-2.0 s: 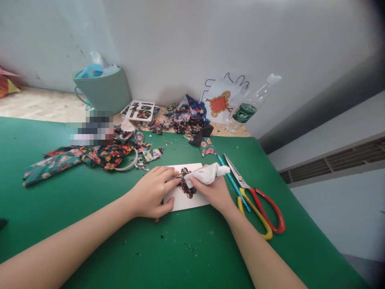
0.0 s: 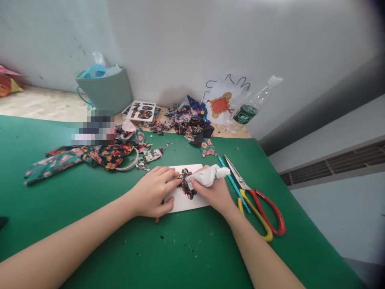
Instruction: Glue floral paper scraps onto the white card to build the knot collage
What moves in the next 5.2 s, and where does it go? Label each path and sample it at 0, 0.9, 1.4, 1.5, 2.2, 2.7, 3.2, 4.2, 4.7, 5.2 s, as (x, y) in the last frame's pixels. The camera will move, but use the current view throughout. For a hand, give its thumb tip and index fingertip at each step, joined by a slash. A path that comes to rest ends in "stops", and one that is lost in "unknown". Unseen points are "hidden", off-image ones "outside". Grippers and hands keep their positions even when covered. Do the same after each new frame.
white glue tube: (207, 176) (216, 164) (212, 165) (209, 166) stops
left hand: (173, 199)/(185, 184) (179, 214)/(188, 183) (180, 231)/(193, 189) (180, 231)/(193, 189) (180, 229)/(192, 189) (180, 228)/(193, 189) (181, 226)/(193, 189) (181, 222)/(194, 189) unknown
right hand: (194, 179)/(196, 179) (201, 169)/(202, 165) (198, 170)/(198, 166) (196, 172)/(196, 170) (194, 174)/(193, 173) (195, 172)/(195, 173) (194, 173)/(194, 172) (197, 171)/(196, 168) (197, 171)/(196, 166) (195, 172)/(196, 173)

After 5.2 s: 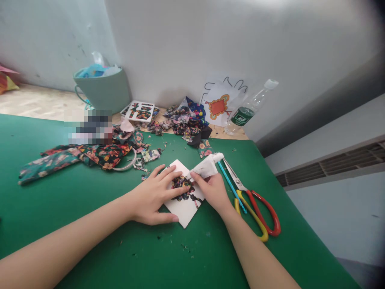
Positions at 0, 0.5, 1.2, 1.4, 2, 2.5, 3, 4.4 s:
white card with floral knot collage: (181, 192) (181, 192) (186, 187) stops
left hand: (178, 223)/(191, 189) (178, 224)/(191, 189) (174, 208)/(185, 180) (176, 205)/(179, 182) (176, 206)/(177, 186) (176, 206)/(177, 187) (176, 207)/(178, 186) (168, 192)/(188, 178)
right hand: (193, 173)/(193, 173) (192, 174)/(193, 175) (197, 173)/(200, 172) (197, 174)/(203, 175) (195, 175)/(204, 177) (195, 175)/(201, 178) (195, 175)/(201, 178) (193, 176)/(196, 178)

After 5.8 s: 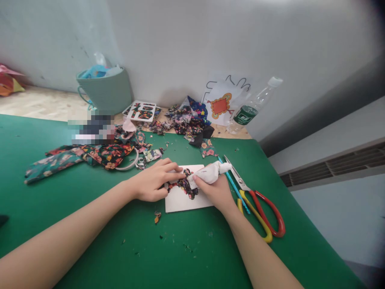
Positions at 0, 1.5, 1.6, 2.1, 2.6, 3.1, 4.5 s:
white glue tube: (209, 173) (207, 174) (208, 173) (208, 175) (210, 174) (226, 168) (210, 166)
left hand: (165, 189)/(187, 178) (166, 189)/(188, 178) (166, 189)/(188, 178) (165, 190)/(188, 178) (166, 190)/(187, 177) (177, 219)/(188, 176) (169, 201)/(190, 180)
right hand: (195, 176)/(199, 180) (194, 177)/(197, 181) (194, 176)/(198, 181) (194, 176)/(196, 178) (197, 175)/(201, 176) (207, 166)/(212, 164) (198, 170)/(200, 166)

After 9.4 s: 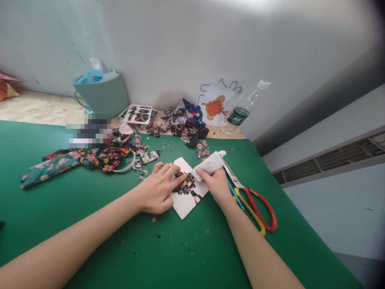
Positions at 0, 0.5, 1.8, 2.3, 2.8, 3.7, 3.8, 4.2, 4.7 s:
left hand: (170, 197)/(189, 177) (165, 192)/(188, 179) (164, 192)/(186, 179) (165, 193)/(186, 181) stops
right hand: (197, 168)/(199, 165) (195, 170)/(197, 161) (194, 170)/(196, 159) (193, 171)/(195, 164) (194, 171)/(197, 170) (194, 171)/(194, 171) (194, 172)/(194, 172) (194, 173)/(193, 167) (195, 171)/(200, 169)

